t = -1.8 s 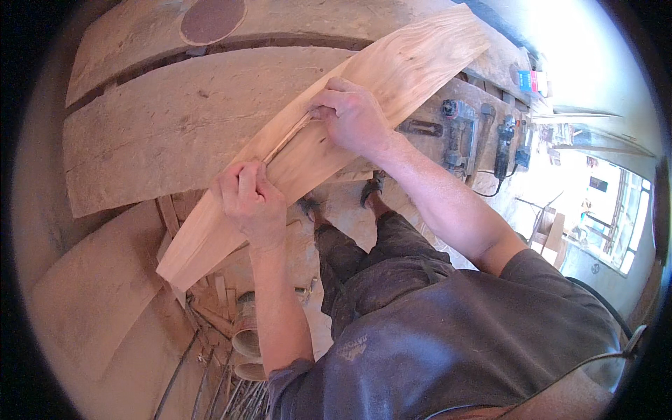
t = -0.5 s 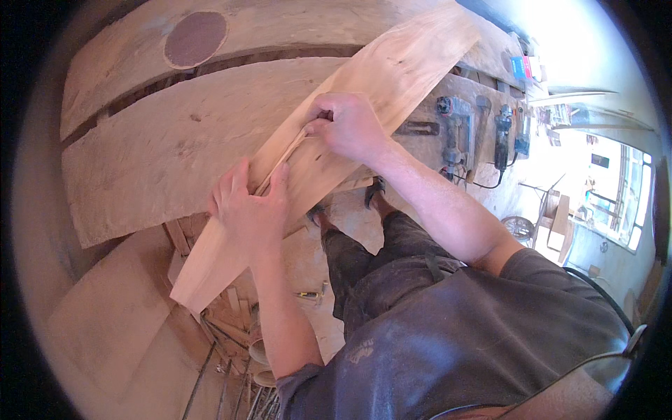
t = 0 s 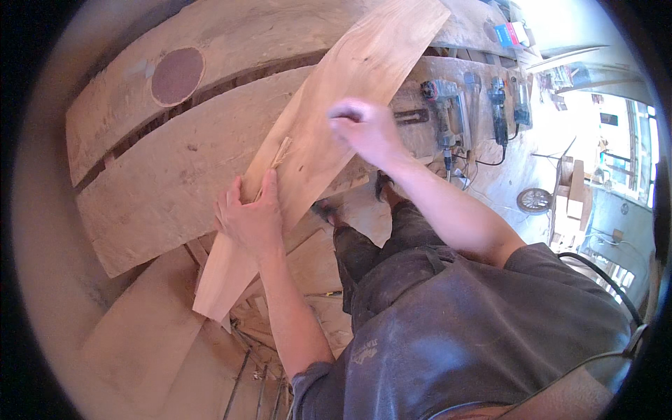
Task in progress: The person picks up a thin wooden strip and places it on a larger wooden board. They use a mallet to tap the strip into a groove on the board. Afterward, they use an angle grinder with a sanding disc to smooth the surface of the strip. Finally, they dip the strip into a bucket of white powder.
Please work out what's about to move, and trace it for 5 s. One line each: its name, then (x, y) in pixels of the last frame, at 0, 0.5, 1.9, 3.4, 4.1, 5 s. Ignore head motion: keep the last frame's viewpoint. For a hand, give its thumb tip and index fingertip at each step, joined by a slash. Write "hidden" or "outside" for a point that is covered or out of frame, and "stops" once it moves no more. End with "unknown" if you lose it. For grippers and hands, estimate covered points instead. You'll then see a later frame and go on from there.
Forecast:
long thin wooden strip: hidden hidden (459, 261) (474, 367) (480, 397) (489, 392)
short wooden splinter: (278, 157) (269, 161) (396, 195) hidden hidden hidden
left hand: (269, 175)/(240, 181) (260, 183)/(253, 179) (383, 210)/(382, 201) (480, 364)/(480, 363) (487, 392)/(489, 392) (495, 387)/(495, 386)
right hand: (331, 124)/(330, 120) (410, 163)/(406, 159) (439, 283)/(438, 282) (464, 375)/(464, 373) (474, 406)/(472, 409) (484, 398)/(483, 397)

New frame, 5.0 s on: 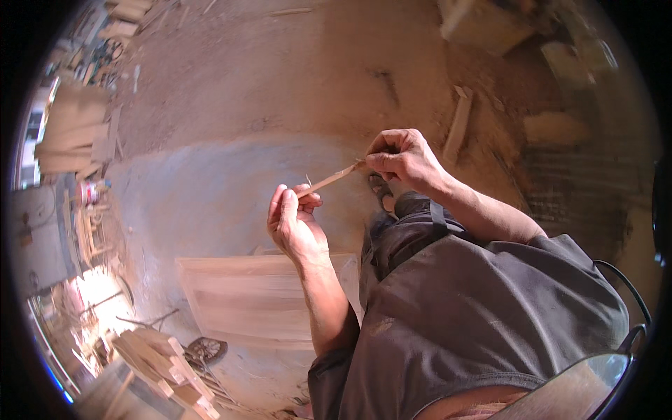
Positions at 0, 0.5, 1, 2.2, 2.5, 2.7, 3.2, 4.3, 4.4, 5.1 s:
long thin wooden strip: (331, 180) (218, 163) (132, 165) (66, 195) (62, 210) (61, 208) (65, 198) (60, 208) (60, 207) (64, 189)
dusty red bucket lid: hidden hidden (78, 191) (78, 191) (78, 191) (78, 191) (78, 191) (67, 192) (67, 194) (67, 207)
left hand: (289, 191)/(286, 180) (213, 178)/(219, 178) (135, 180)/(140, 182) (67, 202)/(68, 201) (62, 211)/(63, 210) (62, 209)/(62, 208) (64, 199)/(64, 198) (60, 206)/(61, 203) (60, 206)/(60, 204) (65, 186)/(66, 184)
right hand: (368, 158)/(370, 159) (218, 145)/(220, 143) (127, 153)/(127, 152) (83, 149)/(85, 148) (65, 172)/(66, 172) (63, 175)/(65, 175) (83, 179)/(85, 177) (67, 179)/(69, 179) (67, 181)/(69, 180) (63, 187)/(63, 187)

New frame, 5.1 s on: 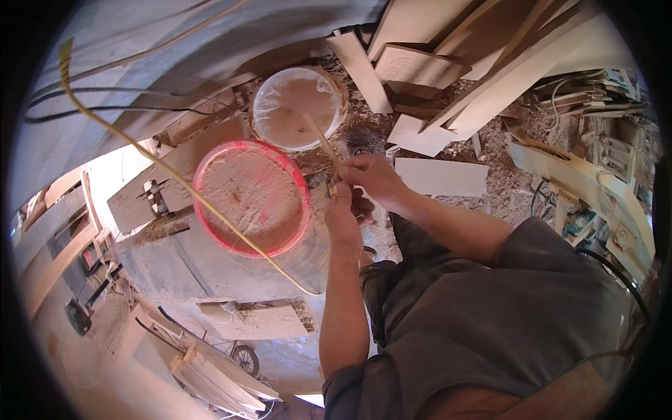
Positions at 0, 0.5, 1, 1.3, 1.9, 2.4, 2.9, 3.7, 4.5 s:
long thin wooden strip: (323, 142) (368, 193) (313, 99) (303, 101) (312, 104) (326, 111) (340, 95) (372, 38) (342, 70)
dusty red bucket lid: (251, 197) (251, 197) (251, 197) (251, 197) (251, 197) (251, 197) (254, 194) (321, 104) (294, 111)
left hand: (344, 185)/(358, 188) (283, 174)/(278, 164) (357, 232)/(352, 222) (359, 238)/(357, 229) (355, 238)/(354, 228) (333, 233)/(327, 226) (284, 241)/(297, 239) (353, 156)/(369, 155) (315, 133)/(328, 137)
right hand: (340, 169)/(340, 182) (402, 204)/(406, 212) (326, 108)/(329, 105) (309, 107)/(312, 107) (323, 109)/(325, 106) (331, 111)/(340, 111) (347, 100)/(351, 97) (394, 52)/(393, 56) (367, 80)/(363, 87)

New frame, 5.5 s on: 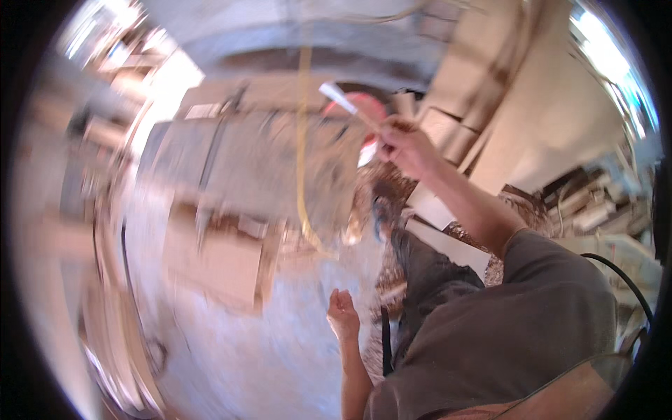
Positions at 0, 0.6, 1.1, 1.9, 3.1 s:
long thin wooden strip: (355, 111) outside outside outside outside
left hand: (346, 293)/(339, 288) outside outside outside outside
right hand: (386, 129)/(384, 128) outside outside outside outside

